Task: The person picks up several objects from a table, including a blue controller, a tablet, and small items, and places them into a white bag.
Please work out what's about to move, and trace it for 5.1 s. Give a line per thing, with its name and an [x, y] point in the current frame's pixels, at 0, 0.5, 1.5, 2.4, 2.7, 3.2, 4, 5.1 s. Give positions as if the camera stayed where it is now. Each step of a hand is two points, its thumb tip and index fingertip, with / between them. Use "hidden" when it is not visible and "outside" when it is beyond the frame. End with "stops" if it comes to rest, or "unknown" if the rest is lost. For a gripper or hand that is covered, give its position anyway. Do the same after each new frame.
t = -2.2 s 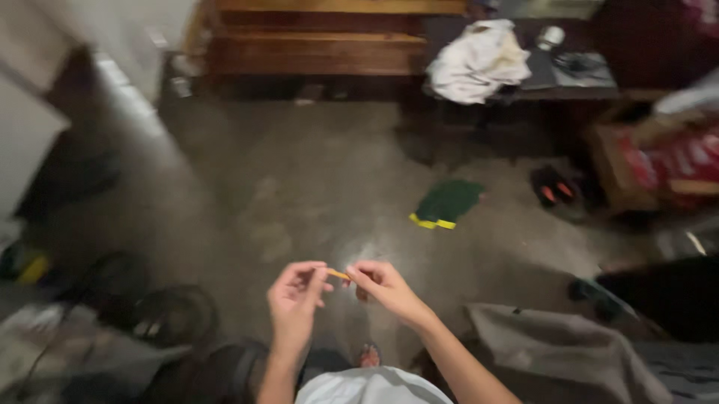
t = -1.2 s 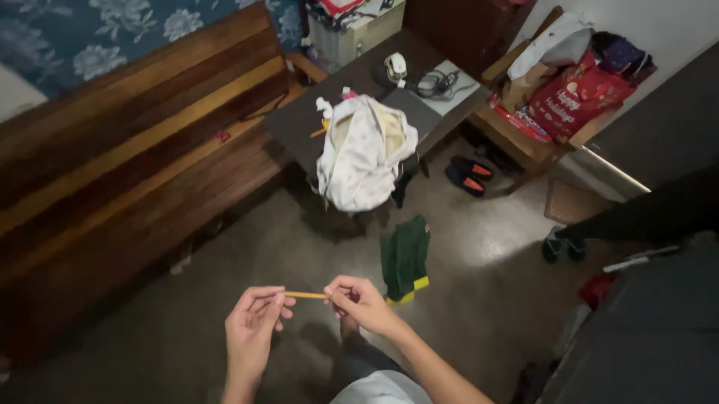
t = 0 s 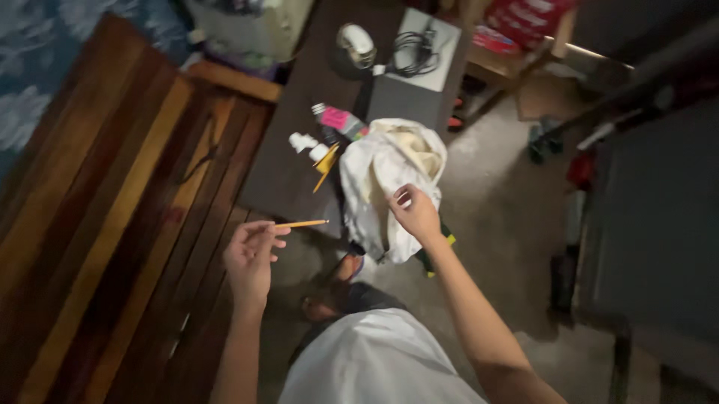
white backpack: [391, 189] [389, 181] [398, 178] [398, 178] [398, 178] [398, 178] [402, 172] [410, 176]
yellow pencil: [299, 224] [377, 175] hidden hidden hidden hidden hidden hidden
yellow pencil: [322, 178] [322, 178] [322, 178] [323, 154] [329, 166] [330, 149] [378, 201] hidden
yellow glue bottle: [326, 160] [326, 160] [330, 151] [326, 134] [384, 170] [389, 173] [414, 200] [414, 200]
small white items: [308, 146] [308, 146] [317, 143] [310, 152] [318, 161] [310, 145] [360, 193] [400, 225]
left hand: [269, 227]/[271, 224] [373, 166]/[371, 166] [319, 142]/[314, 121] [315, 147]/[314, 137] [321, 161]/[316, 152] [329, 147]/[326, 147] [377, 193]/[373, 195] [403, 227]/[392, 231]
right hand: [385, 201]/[395, 199] [404, 174]/[410, 168] [324, 151]/[341, 151] [320, 139]/[330, 137] [379, 168]/[385, 163] [384, 192]/[396, 179] [409, 213]/[437, 198] [424, 232]/[455, 223]

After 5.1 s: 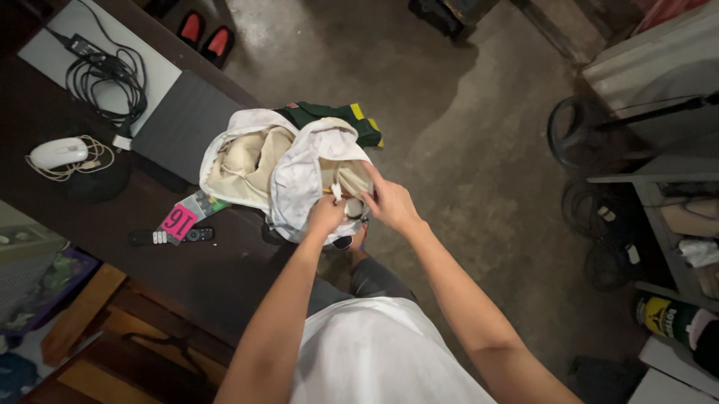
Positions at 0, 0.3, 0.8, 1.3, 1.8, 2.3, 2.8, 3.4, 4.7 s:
small white items: [337, 193] [338, 196] [338, 193] [333, 190] [308, 224] [312, 216] [305, 231] [347, 230] [295, 197]
left hand: [344, 201]/[343, 210] [342, 209]/[332, 199] [363, 215]/[359, 208] [360, 216]/[348, 197] [300, 209]/[307, 207] [326, 208]/[319, 211] [322, 221]/[304, 211] [356, 229]/[352, 222] [298, 199]/[297, 185]
right hand: [364, 196]/[367, 159] [363, 196]/[365, 161] [362, 196]/[358, 161] [364, 188]/[359, 168] [355, 187]/[370, 164] [358, 225]/[365, 234] [374, 209]/[370, 219] [365, 217]/[366, 229] [320, 226]/[320, 220]

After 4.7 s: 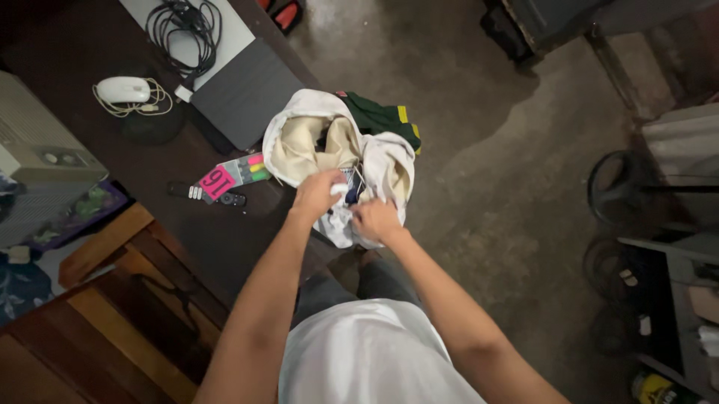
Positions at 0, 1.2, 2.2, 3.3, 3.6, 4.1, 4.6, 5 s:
pack of highlighters: [247, 169] [235, 171] [279, 202] [207, 236] [196, 241] [216, 235] [240, 202] [258, 195]
pink number 16 card: [217, 181] [217, 181] [241, 179] [196, 253] [185, 258] [200, 247] [227, 217] [241, 207]
bunch of small colorful sharpeners: hidden hidden [255, 200] [255, 207] [254, 210] [247, 220] [265, 219] [289, 211]
left hand: [340, 191]/[343, 177] [247, 227]/[244, 221] [231, 185]/[220, 168] [201, 243]/[202, 239] [191, 246]/[195, 243] [213, 243]/[214, 240] [239, 215]/[245, 209] [258, 213]/[264, 206]
right hand: [353, 222]/[354, 216] [253, 205]/[236, 181] [273, 215]/[280, 211] [248, 201]/[254, 206] [249, 222]/[248, 201] [255, 210]/[240, 214] [281, 207]/[261, 204] [295, 222]/[280, 205]

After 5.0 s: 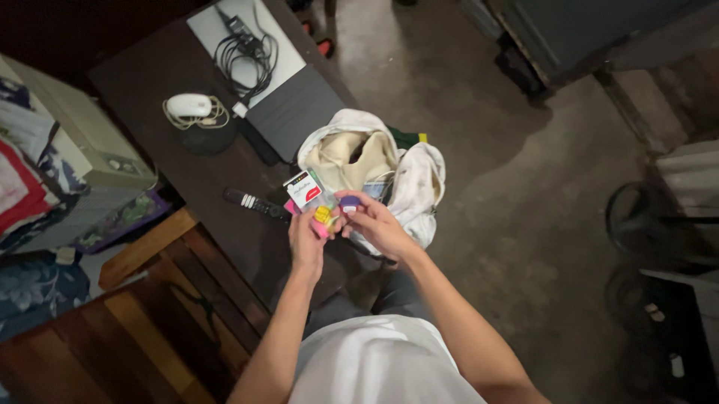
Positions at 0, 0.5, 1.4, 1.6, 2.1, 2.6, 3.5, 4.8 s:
pack of highlighters: [309, 195] [375, 185] [419, 193] [407, 201] [392, 213] [405, 176] [415, 189] [393, 186]
pink number 16 card: [291, 206] [364, 194] [418, 199] [403, 210] [386, 221] [398, 182] hidden [412, 177]
bunch of small colorful sharpeners: [339, 209] [395, 201] [440, 202] [423, 210] [406, 219] [416, 183] [418, 202] hidden
left hand: [311, 210]/[315, 205] [377, 198]/[380, 189] [442, 203]/[433, 191] [429, 211]/[421, 200] [411, 221]/[402, 210] [420, 183]/[413, 176] [430, 206]/[405, 185] [410, 198]/[399, 189]
right hand: [350, 215]/[336, 199] [410, 212]/[411, 187] [460, 212]/[459, 185] [458, 195]/[450, 183] [430, 199]/[422, 189] [433, 222]/[423, 215] [445, 176]/[443, 170] [436, 188]/[435, 163]

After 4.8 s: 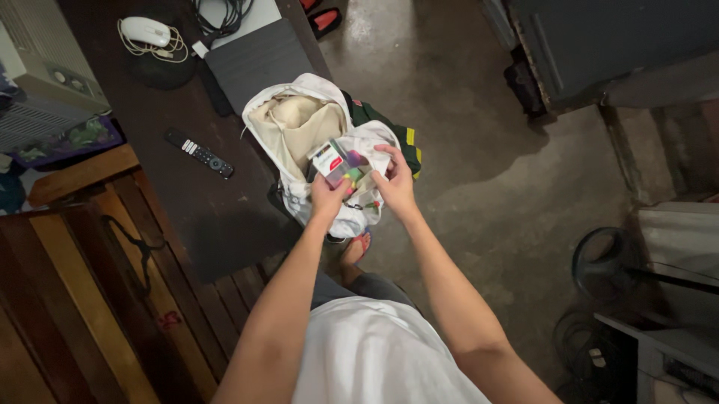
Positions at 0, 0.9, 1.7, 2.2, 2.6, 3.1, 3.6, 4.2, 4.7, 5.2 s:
white backpack: [319, 151] [333, 152] [328, 137] [328, 137] [328, 137] [328, 137] [328, 137] [328, 137] [328, 137] [324, 154]
red number 25 card: [169, 320] [169, 320] [169, 320] [169, 320] [169, 320] [168, 319] [161, 308] [147, 286] [245, 249] [327, 190]
small yellow sharpener: hidden hidden [191, 219] [191, 219] [191, 219] hidden hidden [118, 303] [235, 273] [333, 199]
left hand: [349, 180]/[341, 168] [341, 205]/[340, 193] [198, 310]/[192, 305] [149, 338]/[140, 337] [150, 300]/[147, 302] [161, 312]/[147, 323] [185, 294]/[181, 295] [115, 311]/[121, 298] [242, 266]/[242, 255] [337, 201]/[329, 187]
right hand: [373, 174]/[378, 148] [350, 172]/[350, 150] [225, 302]/[220, 299] [160, 297]/[158, 291] [193, 229]/[194, 222] [188, 250]/[189, 241] [175, 281]/[176, 275] [121, 312]/[117, 293] [237, 287]/[231, 263] [360, 175]/[377, 165]

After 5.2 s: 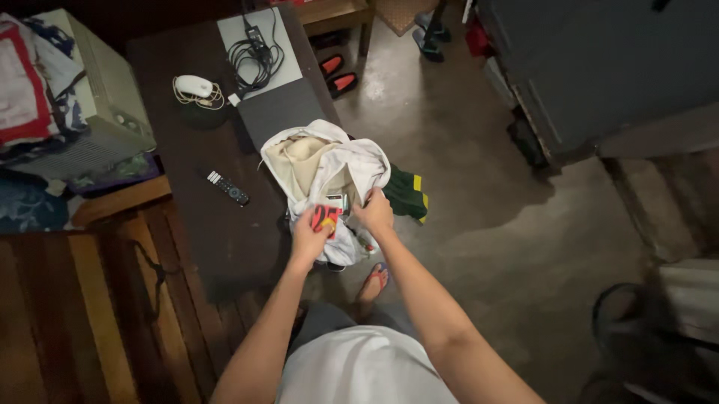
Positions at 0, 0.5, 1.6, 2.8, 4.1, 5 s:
white backpack: [326, 189] [328, 187] [329, 195] [211, 196] [209, 186] [208, 195]
small yellow sharpener: [327, 223] [356, 215] hidden hidden hidden hidden
pair of yellow pencils: hidden hidden hidden [272, 173] [348, 191] [218, 193]
left hand: [331, 225]/[324, 213] [365, 228]/[351, 224] [287, 201]/[294, 193] [165, 196]/[133, 189] [227, 191]/[210, 175] [174, 198]/[180, 197]
right hand: [353, 205]/[369, 197] [368, 225]/[376, 203] [341, 212]/[350, 200] [218, 191]/[226, 168] [339, 205]/[349, 198] [222, 201]/[227, 186]

